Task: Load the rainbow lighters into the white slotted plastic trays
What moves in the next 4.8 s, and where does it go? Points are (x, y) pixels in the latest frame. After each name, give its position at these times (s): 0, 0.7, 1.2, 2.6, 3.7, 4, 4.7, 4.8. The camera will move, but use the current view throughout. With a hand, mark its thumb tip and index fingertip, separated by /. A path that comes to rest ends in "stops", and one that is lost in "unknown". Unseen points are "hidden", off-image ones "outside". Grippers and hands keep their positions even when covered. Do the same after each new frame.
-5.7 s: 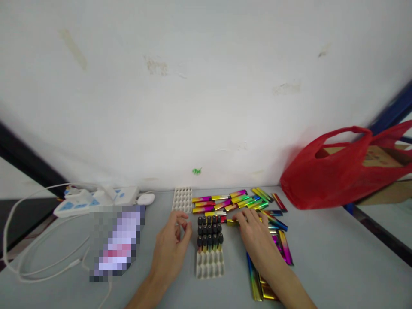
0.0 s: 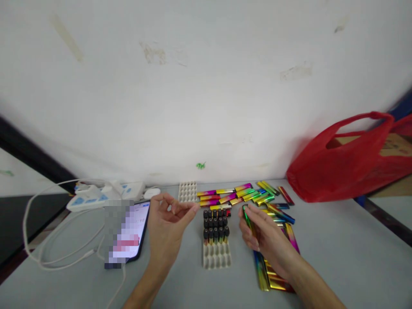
green and gold lighter: (248, 220) (253, 217) (251, 221) (246, 225) (226, 268) (226, 260) (207, 257) (209, 258)
left hand: (198, 206)/(173, 203) (198, 203)/(192, 201) (196, 200)/(191, 203) (199, 205)/(195, 207) stops
right hand: (244, 207)/(240, 217) (252, 201)/(256, 231) (247, 208)/(256, 234) (243, 210)/(240, 232) (218, 243)/(229, 282) (221, 236)/(224, 275) (204, 278)/(203, 260) (204, 273)/(204, 257)

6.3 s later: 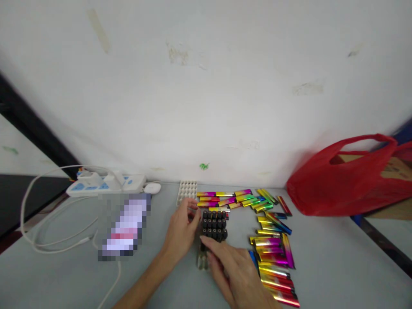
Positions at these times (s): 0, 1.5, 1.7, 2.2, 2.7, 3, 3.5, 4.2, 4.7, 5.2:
red and gold lighter: (226, 217) (230, 223) (231, 221) (257, 218) (245, 227) (240, 232) (243, 235) stops
left hand: (200, 209)/(199, 205) (212, 206)/(225, 200) (207, 202)/(220, 196) (196, 207)/(203, 199) (197, 209)/(204, 201) (199, 209)/(205, 202) stops
right hand: (214, 259)/(203, 239) (238, 223)/(235, 223) (239, 220)/(235, 222) (263, 202)/(256, 207) (246, 210)/(233, 223) (241, 214)/(240, 245) (239, 218)/(245, 247) (237, 221)/(243, 247) stops

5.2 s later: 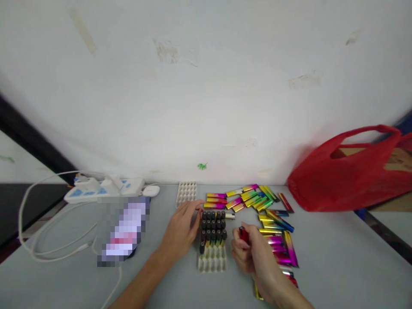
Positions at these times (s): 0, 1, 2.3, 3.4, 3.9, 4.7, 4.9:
red and gold lighter: (245, 235) (248, 230) (213, 250) (208, 247) stops
magenta and gold lighter: (250, 187) (250, 187) (250, 187) (250, 187) (250, 187) (254, 190) (266, 182)
right hand: (238, 223)/(244, 247) (247, 213)/(236, 228) (212, 263)/(208, 249) (222, 250)/(214, 243) (261, 188)/(257, 190) (259, 190)/(255, 190) (271, 186)/(266, 184)

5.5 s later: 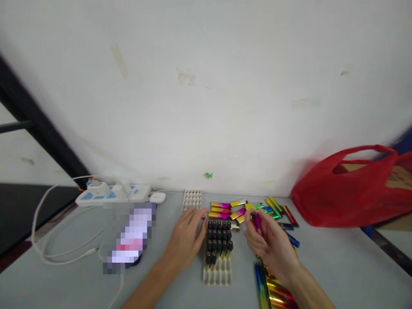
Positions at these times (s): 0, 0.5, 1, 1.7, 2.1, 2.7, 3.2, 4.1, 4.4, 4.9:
magenta and gold lighter: (256, 221) (249, 258) (246, 254) (243, 256) (245, 256) (243, 255) (243, 257) (244, 255) (247, 254) (229, 260)
left hand: (205, 221)/(212, 214) (205, 221)/(213, 214) (203, 238)/(209, 210) (226, 266)/(226, 225) (223, 256)/(226, 223) (223, 254)/(229, 224) (222, 254)/(232, 226) (222, 256)/(231, 225) (224, 259)/(229, 225) (211, 237)/(225, 221)
right hand: (256, 209)/(248, 223) (248, 240)/(246, 276) (241, 236)/(246, 270) (239, 241)/(242, 272) (240, 242)/(246, 272) (239, 239)/(244, 272) (239, 240)/(244, 272) (239, 239)/(245, 270) (248, 236)/(237, 265) (225, 270)/(222, 265)

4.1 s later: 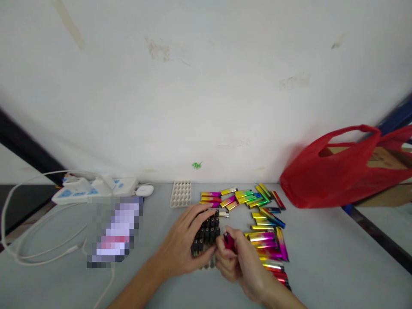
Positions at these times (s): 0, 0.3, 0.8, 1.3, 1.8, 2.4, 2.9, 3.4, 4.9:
magenta and gold lighter: (229, 241) (232, 240) (214, 247) (213, 253) (209, 249) (206, 246) stops
silver and gold lighter: (222, 215) (222, 215) (222, 215) (222, 215) (222, 215) (223, 214) (227, 219) (234, 214) (237, 227)
left hand: (210, 243)/(218, 214) (211, 246)/(216, 214) (198, 226)/(211, 209) (198, 225)/(212, 208) (197, 224)/(210, 207) (214, 252)/(217, 212) (213, 248)/(214, 209) (214, 247)/(215, 209) (199, 212)/(209, 206)
right hand: (224, 226)/(231, 255) (232, 223)/(223, 251) (211, 257)/(208, 252) (205, 268)/(206, 250) (205, 260)/(203, 242) (232, 220)/(223, 211) (233, 220)/(228, 218) (238, 203)/(235, 205) (233, 214)/(242, 242)

